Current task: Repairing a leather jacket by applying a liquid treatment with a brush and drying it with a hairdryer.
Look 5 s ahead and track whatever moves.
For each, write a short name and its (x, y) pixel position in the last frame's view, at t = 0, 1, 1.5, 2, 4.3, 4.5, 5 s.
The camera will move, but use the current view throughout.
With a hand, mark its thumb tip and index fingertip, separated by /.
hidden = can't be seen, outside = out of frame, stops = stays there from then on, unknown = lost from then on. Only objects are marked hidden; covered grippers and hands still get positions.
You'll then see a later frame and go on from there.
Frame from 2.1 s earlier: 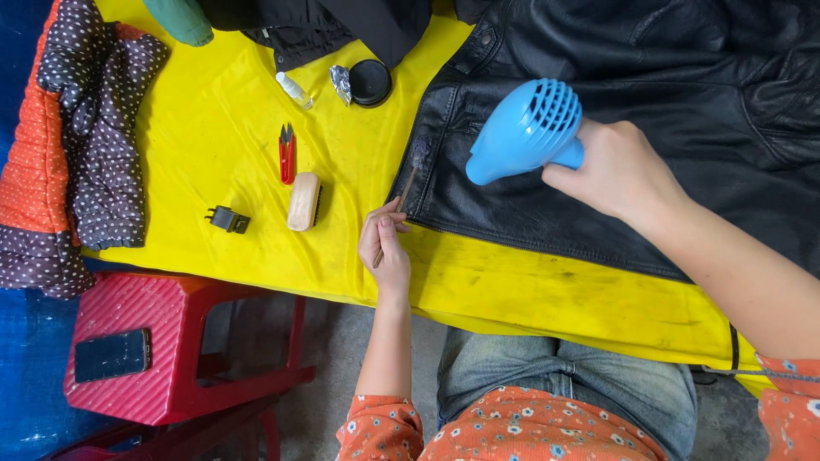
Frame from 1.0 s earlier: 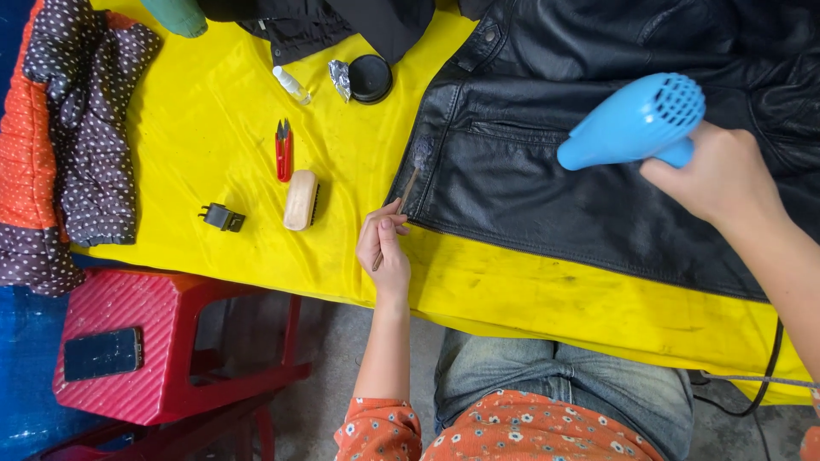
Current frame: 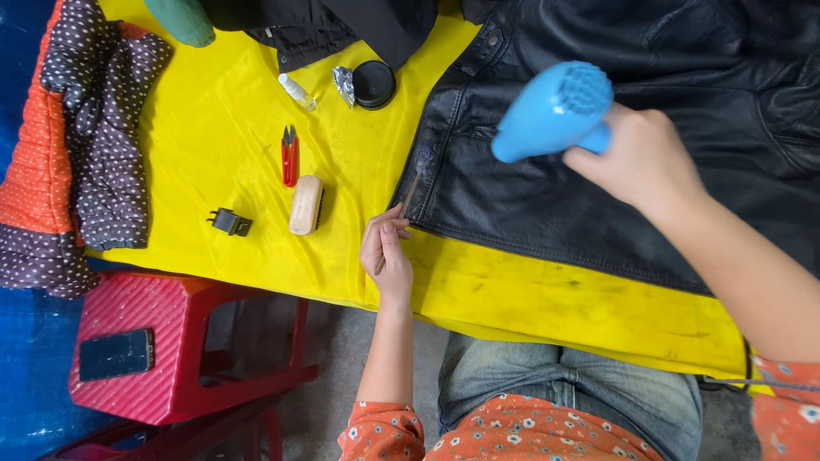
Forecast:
blue hairdryer: (556, 113) (521, 106) (676, 120) (525, 143) hidden hidden hidden
wooden-handled dauber brush with gray tip: (409, 196) (411, 194) (411, 196) (412, 196) (552, 205) (546, 200) (575, 191)
left hand: (385, 224)/(407, 224) (384, 221)/(408, 227) (385, 222)/(409, 227) (384, 222)/(408, 227) (538, 242)/(537, 244) (541, 234)/(534, 236) (572, 225)/(567, 225)
right hand: (574, 152)/(589, 138) (531, 138)/(558, 133) (671, 161)/(709, 158) (538, 173)/(565, 170) unknown

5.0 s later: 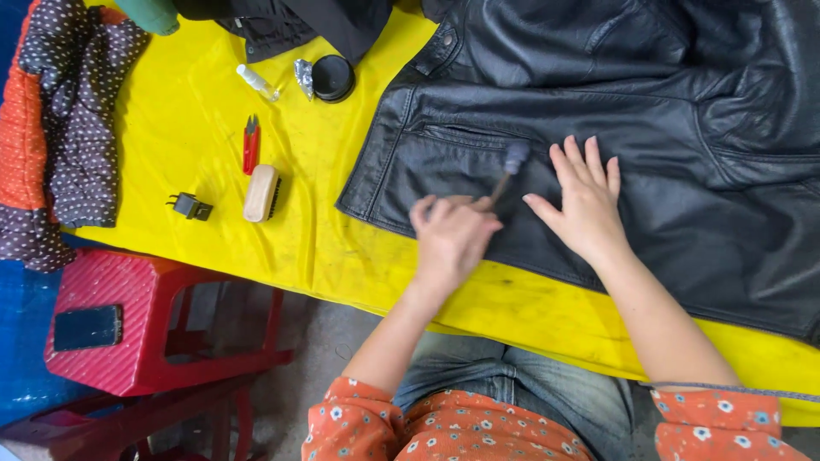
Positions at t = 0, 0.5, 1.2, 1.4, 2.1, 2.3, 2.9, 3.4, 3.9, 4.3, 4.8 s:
wooden-handled dauber brush with gray tip: (498, 190) (478, 188) (459, 188) (501, 212) (400, 177) (417, 175) (489, 219) (490, 225) (485, 238) (502, 240) (462, 203)
left hand: (494, 223)/(491, 223) (473, 211)/(474, 215) (461, 225)/(469, 208) (494, 248)/(496, 237) (390, 192)/(408, 189) (427, 201)/(433, 197) (492, 262)/(487, 259) (485, 266)/(487, 261) (484, 287)/(480, 282) (514, 291)/(507, 284) (469, 250)/(472, 249)
right hand: (531, 196)/(556, 148) (528, 197)/(556, 150) (520, 202)/(557, 151) stops

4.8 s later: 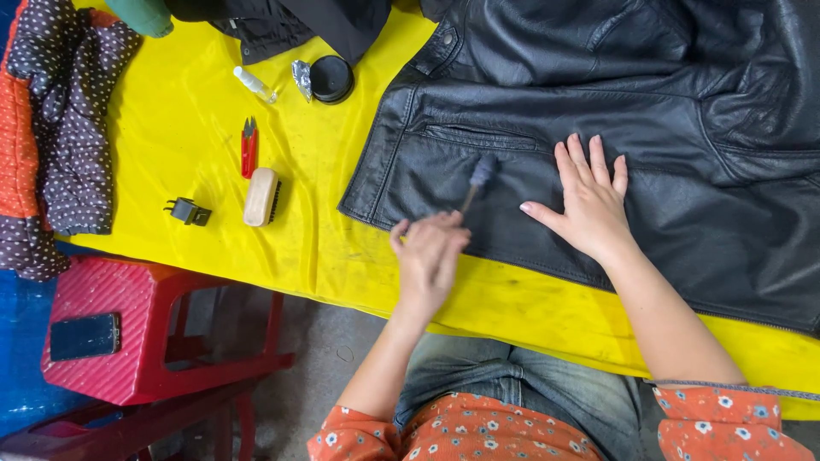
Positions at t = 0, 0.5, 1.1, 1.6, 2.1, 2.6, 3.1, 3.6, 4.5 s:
wooden-handled dauber brush with gray tip: (468, 201) (451, 193) (456, 219) (421, 197) (423, 210) (482, 241) (402, 215) (491, 228) (397, 180)
left hand: (476, 248)/(478, 247) (446, 225)/(450, 227) (448, 251)/(452, 246) (416, 221)/(422, 218) (401, 239)/(418, 233) (471, 266)/(475, 272) (408, 246)/(411, 249) (501, 275)/(499, 275) (362, 210)/(389, 208)

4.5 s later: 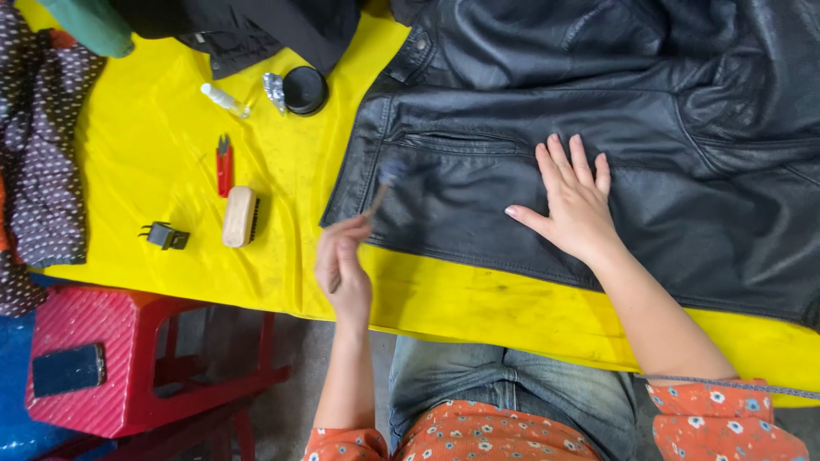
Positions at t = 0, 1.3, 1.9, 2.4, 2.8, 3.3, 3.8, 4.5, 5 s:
wooden-handled dauber brush with gray tip: (377, 202) (294, 110) (275, 92) (278, 93) (278, 95) (277, 94) (493, 217) (506, 196) (483, 188)
left hand: (343, 236)/(371, 231) (281, 111)/(296, 124) (277, 135)/(289, 122) (282, 141)/(292, 124) (281, 143)/(292, 127) (277, 147)/(289, 128) (504, 274)/(495, 256) (509, 211)/(508, 214) (501, 217)/(494, 215)

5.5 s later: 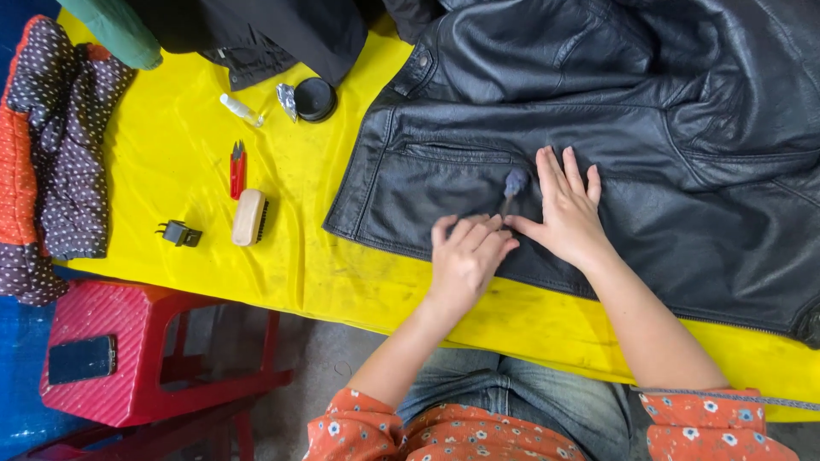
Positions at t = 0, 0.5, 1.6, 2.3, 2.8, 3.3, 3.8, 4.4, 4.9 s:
wooden-handled dauber brush with gray tip: (504, 210) (455, 212) (453, 243) (467, 222) (394, 205) (368, 187) (395, 194) (403, 200) (384, 196)
left hand: (512, 236)/(505, 234) (456, 233)/(457, 234) (466, 273)/(463, 271) (481, 258)/(473, 257) (408, 228)/(408, 231) (379, 205)/(380, 209) (410, 212)/(409, 213) (412, 222)/(411, 221) (394, 213)/(396, 216)

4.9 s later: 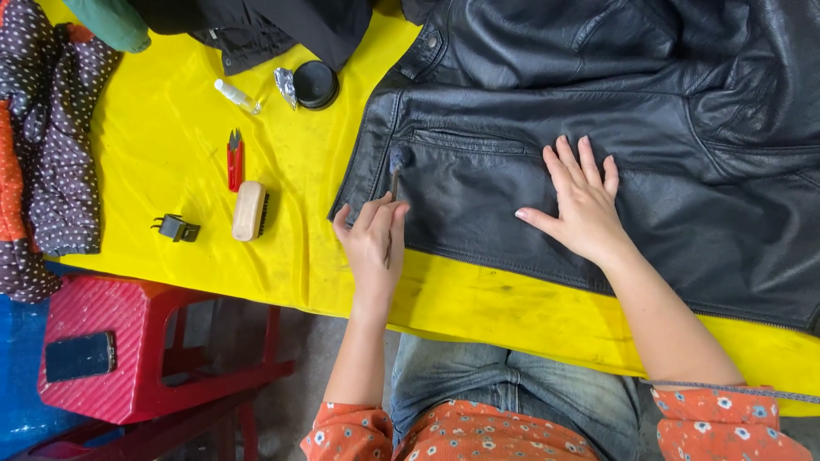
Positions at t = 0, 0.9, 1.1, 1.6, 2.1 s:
wooden-handled dauber brush with gray tip: (395, 188) (457, 212) (481, 217) (473, 225) (467, 227)
left hand: (405, 206)/(407, 209) (470, 243)/(467, 239) (494, 250)/(491, 248) (488, 263)/(480, 260) (480, 267)/(476, 259)

